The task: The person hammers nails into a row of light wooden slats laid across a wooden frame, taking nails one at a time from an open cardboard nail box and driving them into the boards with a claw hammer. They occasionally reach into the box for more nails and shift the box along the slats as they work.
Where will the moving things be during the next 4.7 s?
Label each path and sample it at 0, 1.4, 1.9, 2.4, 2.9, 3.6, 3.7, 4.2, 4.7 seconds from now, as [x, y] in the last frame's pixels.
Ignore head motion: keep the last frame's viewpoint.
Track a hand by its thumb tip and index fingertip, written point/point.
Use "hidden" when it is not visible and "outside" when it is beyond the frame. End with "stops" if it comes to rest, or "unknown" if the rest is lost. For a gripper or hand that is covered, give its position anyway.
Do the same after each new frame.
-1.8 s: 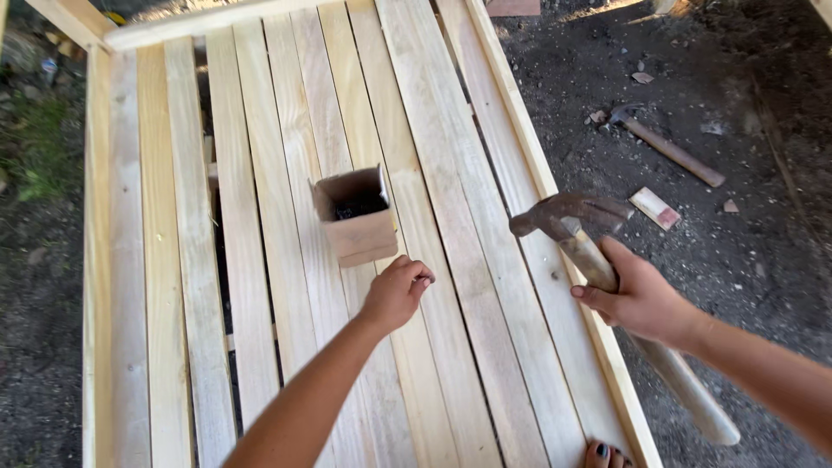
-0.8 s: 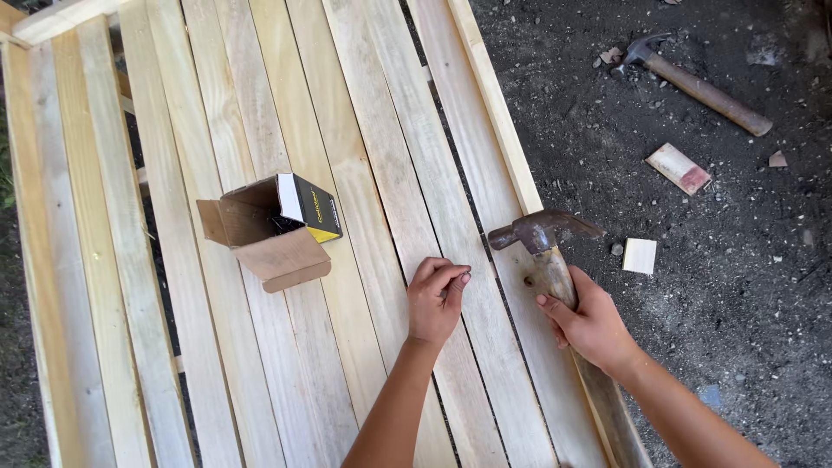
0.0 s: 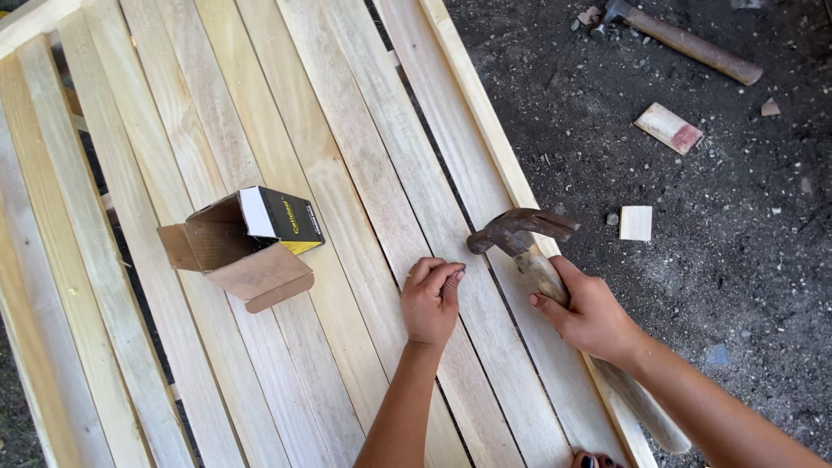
rusty claw hammer with wooden handle: [551, 286] [544, 296] [541, 302] [516, 244] [554, 244] [546, 264] [544, 268] [534, 278] [500, 302]
open cardboard nail box: [250, 246] [250, 246] [250, 246] [257, 220] [424, 159] [430, 159] [439, 150] [431, 153] [431, 153]
left hand: [460, 269]/[461, 266] [459, 272]/[460, 264] [431, 280]/[431, 256] [294, 236]/[294, 214] [457, 179]/[466, 179] [439, 151]/[440, 148] [435, 145]/[433, 141] [436, 148]/[436, 152] [400, 296]/[396, 282]
right hand: [528, 297]/[542, 282] [531, 317]/[550, 309] [526, 322]/[546, 294] [494, 253]/[516, 269] [533, 252]/[552, 274] [524, 272]/[537, 286] [525, 276]/[536, 286] [515, 289]/[533, 302] [496, 320]/[516, 311]

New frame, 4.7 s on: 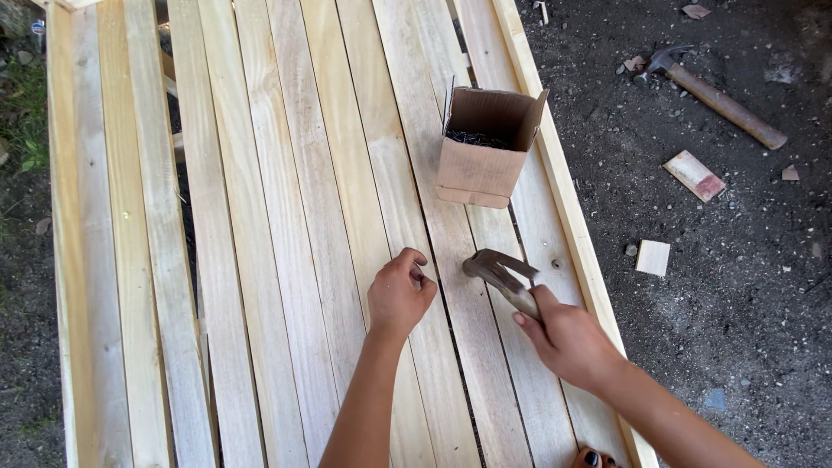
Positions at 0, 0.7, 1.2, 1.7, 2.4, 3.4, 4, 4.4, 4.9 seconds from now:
rusty claw hammer with wooden handle: [523, 299] [529, 292] [529, 291] [577, 290] [535, 292] [513, 293] [585, 262] [574, 262] [526, 285]
open cardboard nail box: [487, 146] [487, 146] [487, 146] [487, 146] [487, 146] [487, 146] [454, 156] [453, 155] [471, 154]
left hand: [423, 282]/[422, 268] [448, 269]/[453, 266] [455, 263]/[457, 254] [455, 264]/[452, 263] [456, 264]/[442, 252] [425, 247]/[448, 224] [455, 155]/[454, 154] [460, 138]/[459, 138] [411, 262]/[386, 250]
right hand: [517, 314]/[535, 311] [516, 303]/[538, 298] [514, 301]/[533, 300] [553, 296]/[565, 303] [526, 307]/[545, 303] [506, 312]/[526, 312] [568, 270]/[576, 287] [559, 270]/[570, 290] [517, 299]/[532, 303]

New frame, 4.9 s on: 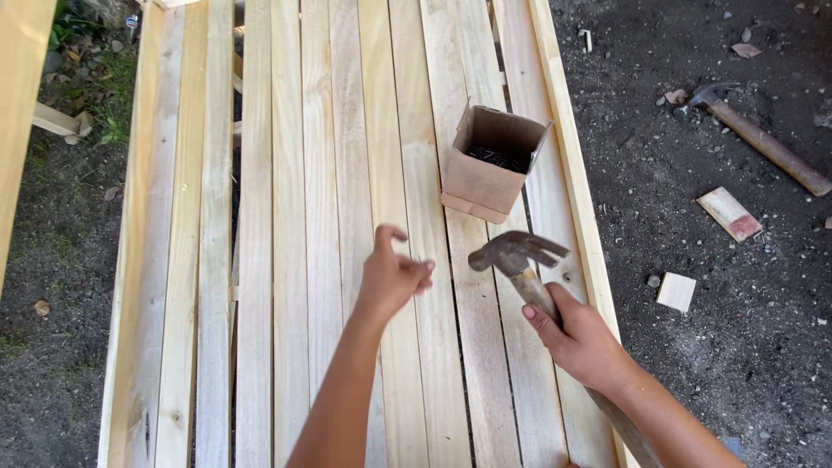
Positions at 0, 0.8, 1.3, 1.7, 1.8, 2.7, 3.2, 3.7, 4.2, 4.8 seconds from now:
rusty claw hammer with wooden handle: [537, 296] [528, 313] [532, 317] [530, 317] [530, 318] [501, 296] [491, 293] [600, 252] [583, 257] [614, 273]
left hand: [429, 261]/[407, 247] [433, 269]/[433, 264] [437, 268]/[437, 267] [437, 273]/[437, 267] [437, 273]/[437, 268] [414, 288]/[410, 250] [397, 273]/[390, 241] [501, 157]/[509, 156] [497, 170]/[498, 164] [373, 228]/[374, 227]
right hand: [526, 308]/[542, 315] [523, 327]/[540, 325] [521, 331]/[538, 333] [520, 331]/[538, 332] [519, 331]/[537, 332] [484, 311]/[502, 293] [487, 312]/[506, 312] [577, 256]/[596, 273] [564, 261]/[579, 282] [613, 306]/[635, 316]

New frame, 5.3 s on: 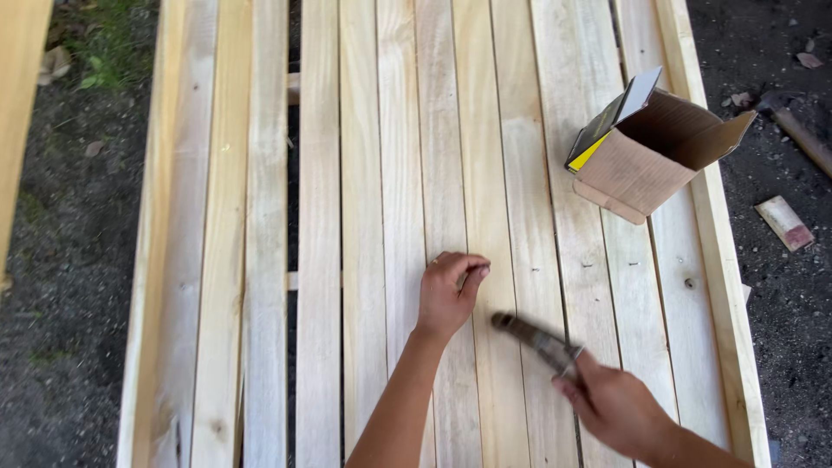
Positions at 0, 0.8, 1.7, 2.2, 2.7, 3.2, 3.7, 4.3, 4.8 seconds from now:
rusty claw hammer with wooden handle: [556, 355] [538, 375] [570, 314] [556, 304] [581, 258] [742, 244] [687, 243] [608, 256] [569, 268]
open cardboard nail box: [647, 147] [647, 147] [647, 147] [647, 147] [647, 147] [591, 147] [557, 153] [502, 137] [518, 176]
left hand: [483, 267]/[484, 265] [482, 267]/[482, 267] [478, 272]/[480, 271] [445, 278]/[448, 239] [435, 232]/[437, 206] [649, 168]/[629, 157] [588, 176]/[573, 167] [536, 163]/[525, 160] [545, 138]/[538, 141]
right hand: [558, 382]/[568, 368] [551, 391]/[549, 364] [557, 333]/[573, 326] [544, 321]/[562, 312] [574, 282]/[592, 281] [724, 236]/[713, 246] [675, 234]/[659, 253] [590, 255]/[588, 272] [552, 272]/[558, 290]

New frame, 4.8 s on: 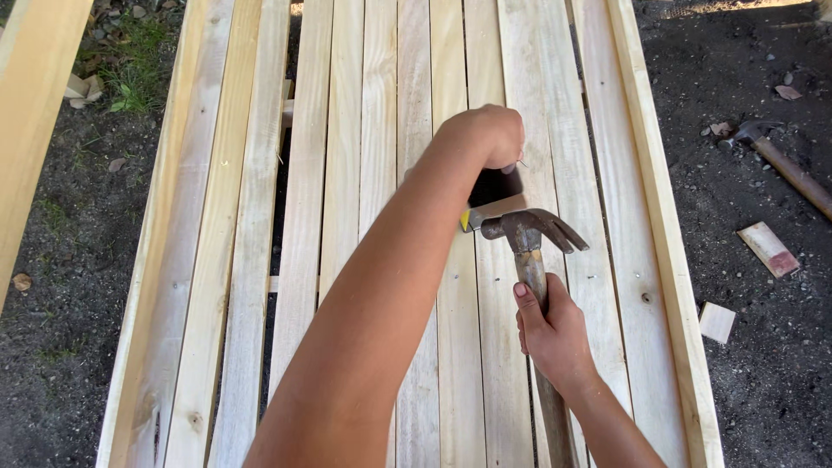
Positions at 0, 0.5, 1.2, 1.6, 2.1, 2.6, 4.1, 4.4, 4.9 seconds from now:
rusty claw hammer with wooden handle: [533, 279] [483, 296] [444, 243] [455, 248] [455, 257] [465, 247] [486, 296] [487, 272] [590, 226]
open cardboard nail box: [484, 192] [476, 177] stops
small metal nail: hidden hidden [405, 308] [384, 291] [410, 274] stops
left hand: [513, 159]/[508, 162] [363, 286]/[367, 291] [414, 316]/[420, 310] [398, 304]/[396, 296] [416, 277]/[418, 277] [422, 282]/[420, 281] [379, 299]/[376, 264] [376, 292]/[370, 256] [506, 189]/[505, 191]
right hand: [516, 283]/[523, 301] [474, 308]/[492, 322] [439, 256]/[459, 263] [448, 260]/[469, 256] [449, 271]/[467, 263] [461, 262]/[480, 260] [474, 315]/[496, 313] [473, 291]/[491, 301] [573, 223]/[574, 242]

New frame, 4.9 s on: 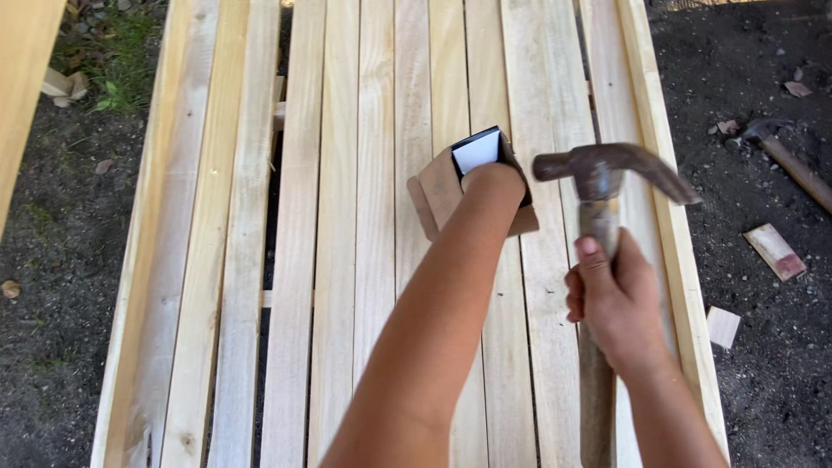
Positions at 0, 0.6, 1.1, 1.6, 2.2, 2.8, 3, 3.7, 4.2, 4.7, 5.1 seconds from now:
rusty claw hammer with wooden handle: [598, 241] [580, 244] [498, 267] [434, 243] [431, 248] [432, 242] [431, 243] [453, 285] [456, 305] [424, 305] [416, 291]
small metal nail: hidden hidden hidden [330, 272] [355, 277] [379, 293] [380, 294] [383, 295] [375, 294] stops
left hand: [508, 193]/[507, 194] [508, 163]/[500, 163] [385, 219]/[367, 237] [356, 274]/[358, 271] [369, 280]/[365, 267] [389, 291]/[387, 292] [389, 292]/[388, 294] [397, 293]/[376, 261] [378, 306]/[362, 261] [349, 308]/[328, 261] [313, 279]/[299, 248]
right hand: [580, 237]/[581, 256] [565, 233]/[566, 253] [481, 273]/[487, 275] [425, 254]/[450, 262] [421, 259]/[444, 262] [424, 254]/[447, 259] [422, 254]/[445, 259] [449, 304]/[471, 299] [445, 328]/[470, 322] [423, 323]/[447, 315] [420, 314]/[442, 309]

